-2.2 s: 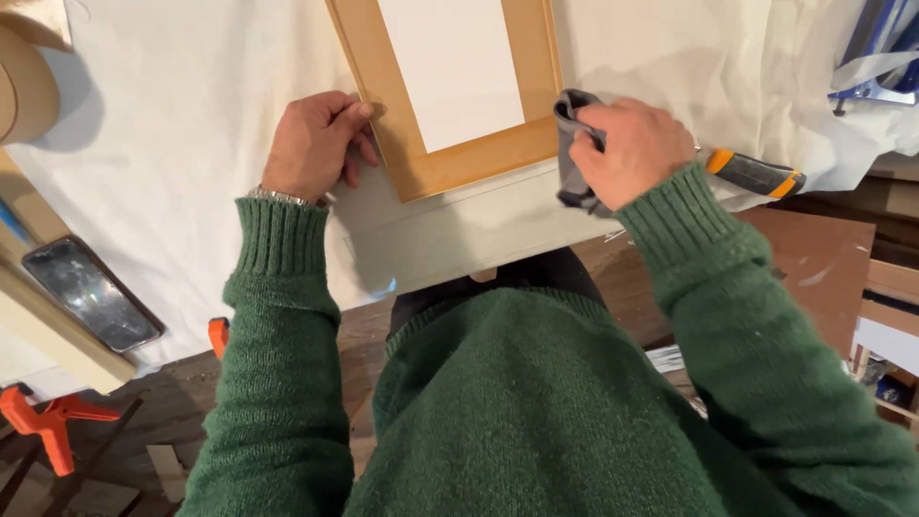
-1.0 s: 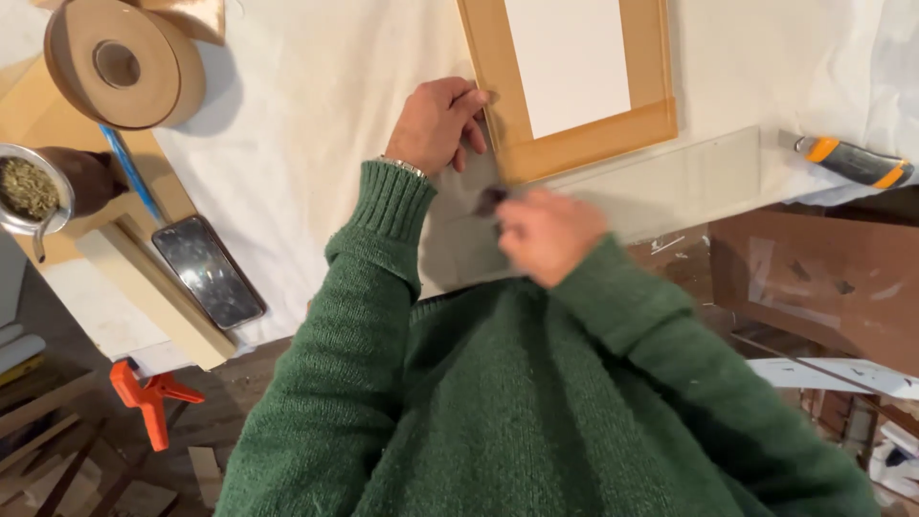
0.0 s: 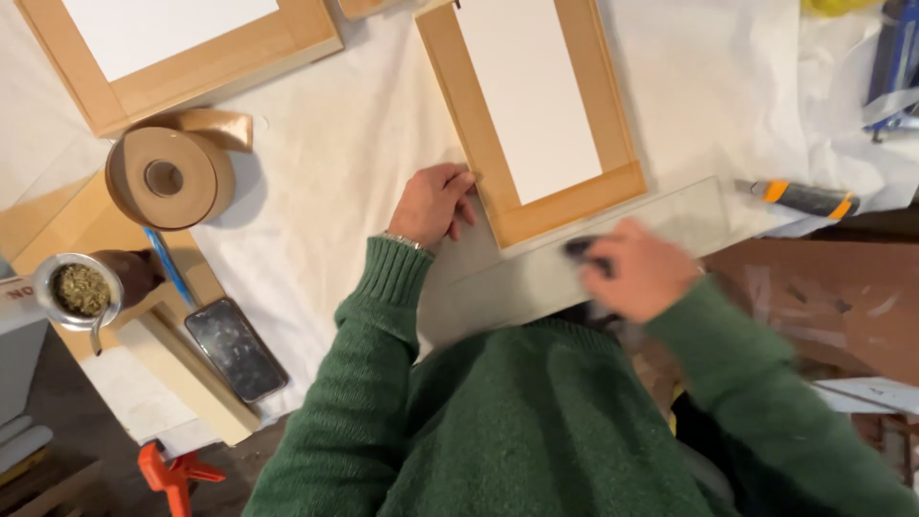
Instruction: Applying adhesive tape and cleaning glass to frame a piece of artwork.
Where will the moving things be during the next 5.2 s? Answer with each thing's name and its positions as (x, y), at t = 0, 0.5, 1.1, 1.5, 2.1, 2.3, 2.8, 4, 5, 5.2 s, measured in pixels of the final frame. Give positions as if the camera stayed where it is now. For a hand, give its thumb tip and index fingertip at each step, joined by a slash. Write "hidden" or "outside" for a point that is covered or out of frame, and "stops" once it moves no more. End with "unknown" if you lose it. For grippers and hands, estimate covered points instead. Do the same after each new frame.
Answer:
small wooden picture frame with white backing: (527, 95) (548, 85) (560, 106) (601, 158) (623, 139) (609, 126) (575, 118) (549, 103) stops
gray cloth: (586, 253) (866, 46) (843, 49) stops
roll of brown paper tape: (168, 177) (168, 177) (168, 177) (168, 177) (168, 177) (168, 177) (168, 177) (337, 284) (704, 174) (722, 150)
left hand: (471, 172)/(477, 189) (448, 145)/(452, 135) (445, 147)/(449, 124) (641, 44)/(591, 67) (785, 139)/(681, 153) (774, 161)/(684, 155) (695, 140)/(682, 112) (288, 358)/(275, 326) (497, 224)/(497, 209) (497, 233)/(488, 218)
right hand: (589, 267)/(596, 261) (722, 79)/(760, 17) (736, 34)/(666, 36) (677, 216)/(643, 219) (610, 219)/(562, 210) (560, 234)/(522, 228) (537, 210)/(493, 203) (335, 327)/(298, 318) (739, 210)/(745, 155) (760, 183)/(772, 129)

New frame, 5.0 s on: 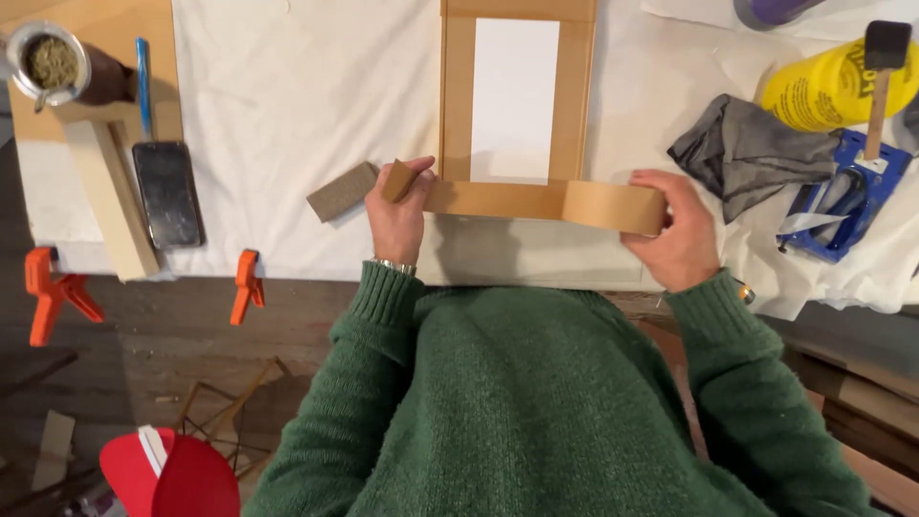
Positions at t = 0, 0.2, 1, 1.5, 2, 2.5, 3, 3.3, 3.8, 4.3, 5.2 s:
roll of brown paper tape: (617, 207) (641, 196) (653, 191) (652, 191) (648, 191) (651, 188) (654, 191) (629, 189) (597, 187) (632, 168) (301, 73)
left hand: (423, 171)/(429, 160) (425, 187)/(422, 172) (430, 185)/(415, 165) (433, 189)/(416, 167) (432, 189)/(417, 167) (431, 188)/(419, 167) (436, 187)/(424, 167) (434, 184)/(422, 164) (436, 185)/(422, 166) (416, 199)/(410, 191) (294, 317)/(279, 295)
right hand: (621, 229)/(636, 181) (646, 215)/(663, 170) (662, 206)/(680, 169) (665, 204)/(683, 173) (665, 208)/(681, 175) (665, 205)/(683, 172) (664, 211)/(681, 172) (642, 212)/(653, 163) (626, 202)/(622, 173) (634, 175)/(657, 125) (337, 89)/(327, 48)

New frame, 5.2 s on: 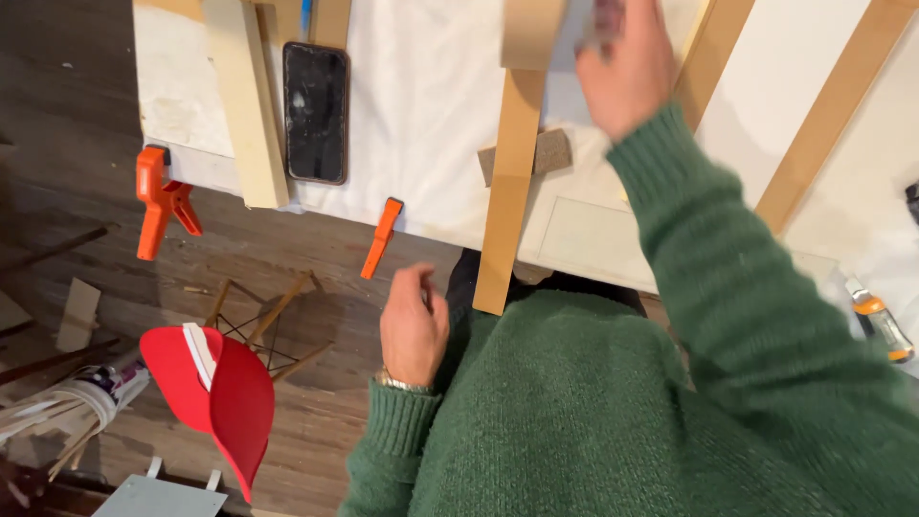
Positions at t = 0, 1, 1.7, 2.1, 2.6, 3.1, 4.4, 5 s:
roll of brown paper tape: (537, 29) outside stops
black and orange utility knife: (879, 323) (879, 323) (879, 323) (879, 323) (854, 329) (890, 352) (562, 238) (568, 227)
left hand: (435, 298)/(425, 270) (500, 154)/(500, 129) (491, 124)/(490, 114) (477, 122)/(482, 112) (490, 117)/(495, 119) (482, 121)/(490, 118) (485, 164)/(493, 158) (484, 164)/(492, 158)
right hand: (570, 58)/(581, 7) (526, 155)/(531, 130) (513, 123)/(520, 122) (734, 212)/(741, 211) (842, 342)/(868, 324) (896, 323)/(897, 323) (553, 191)/(525, 211) (551, 182)/(528, 222)

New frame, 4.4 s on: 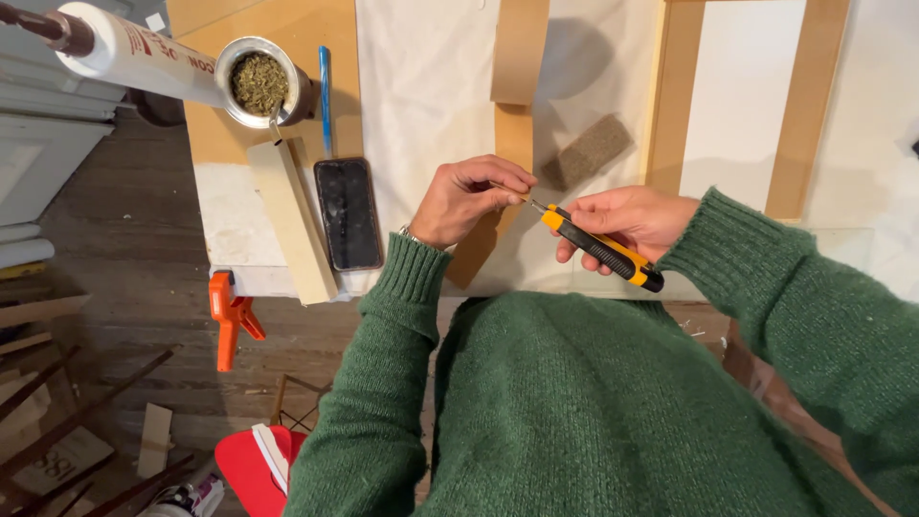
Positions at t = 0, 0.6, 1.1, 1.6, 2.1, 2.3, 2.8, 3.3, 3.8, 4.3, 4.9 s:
black and orange utility knife: (600, 247) (603, 237) (595, 226) (601, 233) (604, 236) (599, 236) (612, 231) (609, 244) (601, 234) (594, 230) (615, 213)
left hand: (516, 198)/(522, 191) (515, 198)/(520, 192) (518, 200)/(521, 195) (513, 205)/(517, 199) (514, 211)/(517, 201) (519, 215)/(522, 204) (517, 213)/(521, 201) (516, 219)/(525, 201) (512, 213)/(526, 172) (511, 218)/(528, 184) (511, 202)/(518, 201)
right hand: (581, 208)/(558, 232) (577, 200)/(564, 241) (573, 219)/(545, 224) (583, 234)/(570, 243) (580, 234)/(574, 251) (580, 232)/(555, 238) (592, 223)/(560, 226) (591, 241)/(569, 245) (582, 224)/(552, 232) (574, 222)/(545, 230) (622, 191)/(578, 207)

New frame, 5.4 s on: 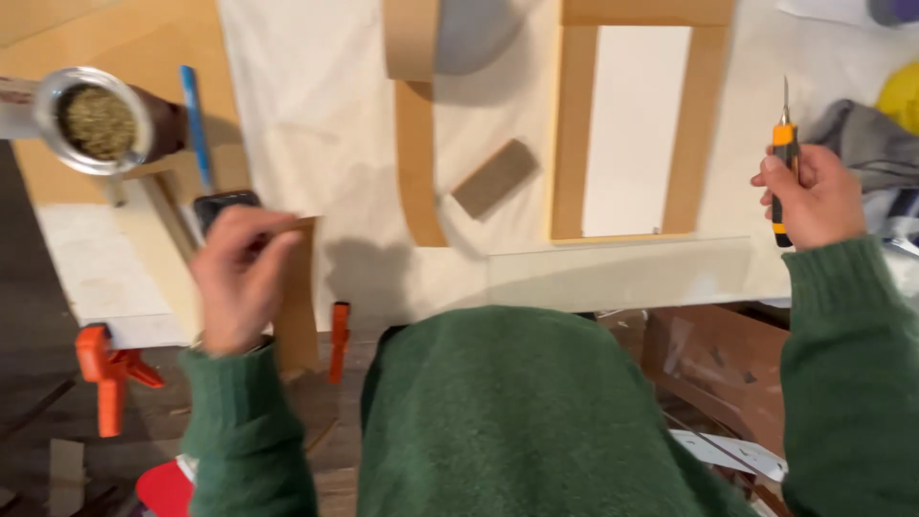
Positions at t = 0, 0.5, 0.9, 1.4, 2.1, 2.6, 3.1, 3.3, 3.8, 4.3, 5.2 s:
cut strip of brown tape: (297, 294) (561, 262) (595, 264) (585, 255) (632, 243) stops
black and orange utility knife: (784, 175) (861, 169) stops
foam brush with wooden handle: hidden hidden hidden outside outside outside outside (781, 253) (660, 264) (759, 256) (728, 239)
gray-brown sanding block: (494, 178) (494, 178) (494, 178) (494, 178) (494, 178) (494, 178) (541, 145) (543, 157) (632, 285) (644, 286) (810, 271)
left hand: (299, 238)/(296, 215) (554, 260)/(547, 245) (546, 262)/(537, 264) (530, 260)/(506, 264) (537, 255)/(524, 269) (526, 247)/(514, 242) (513, 185)/(507, 124) (493, 181)/(504, 139) (558, 290)/(582, 268) (545, 282)/(572, 260) (561, 256)/(583, 234)
right hand: (775, 158)/(773, 154) (669, 279)/(677, 186) (651, 273)/(651, 252) (657, 254)/(678, 231) outside outside outside (831, 251)/(812, 253) (678, 265)/(673, 258) (779, 246)/(784, 260) (757, 231)/(755, 248)

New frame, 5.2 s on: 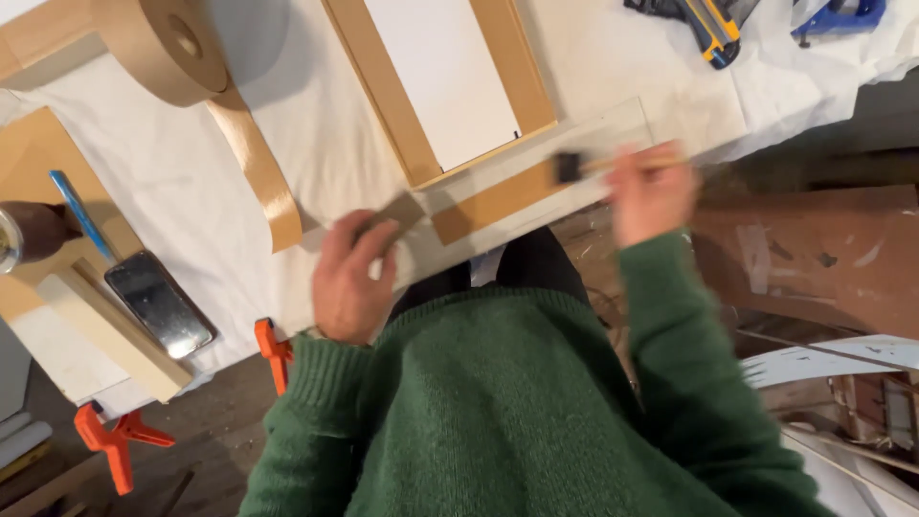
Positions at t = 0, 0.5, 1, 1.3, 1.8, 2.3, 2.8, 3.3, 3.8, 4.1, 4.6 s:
black and orange utility knife: (709, 26) (709, 26) (697, 72) (698, 67) (628, 111) (629, 109) (631, 107) (615, 82) (398, 252) (403, 288) (372, 252)
foam brush with wooden handle: (606, 164) (728, 190) (682, 266) (651, 247) (571, 198) (541, 175) (432, 250) (465, 253) (904, 74) outside outside
gray-brown sanding block: (395, 218) (441, 86) stops
left hand: (396, 249)/(399, 224) (424, 170)/(423, 143) (644, 64)/(645, 50) (649, 106)/(667, 49) (619, 136)/(609, 110) (622, 134)/(608, 123) (618, 132)/(604, 117) (607, 118)/(612, 76) (387, 269)/(398, 242) (413, 296)/(430, 277) (396, 283)/(379, 257)
right hand: (626, 146)/(633, 164) (765, 176)/(768, 194) (706, 262)/(704, 269) (672, 249)/(672, 252) (558, 201)/(584, 209) (529, 181)/(546, 199) (452, 266)/(450, 254) (458, 257)/(478, 265) (914, 97)/outside outside outside

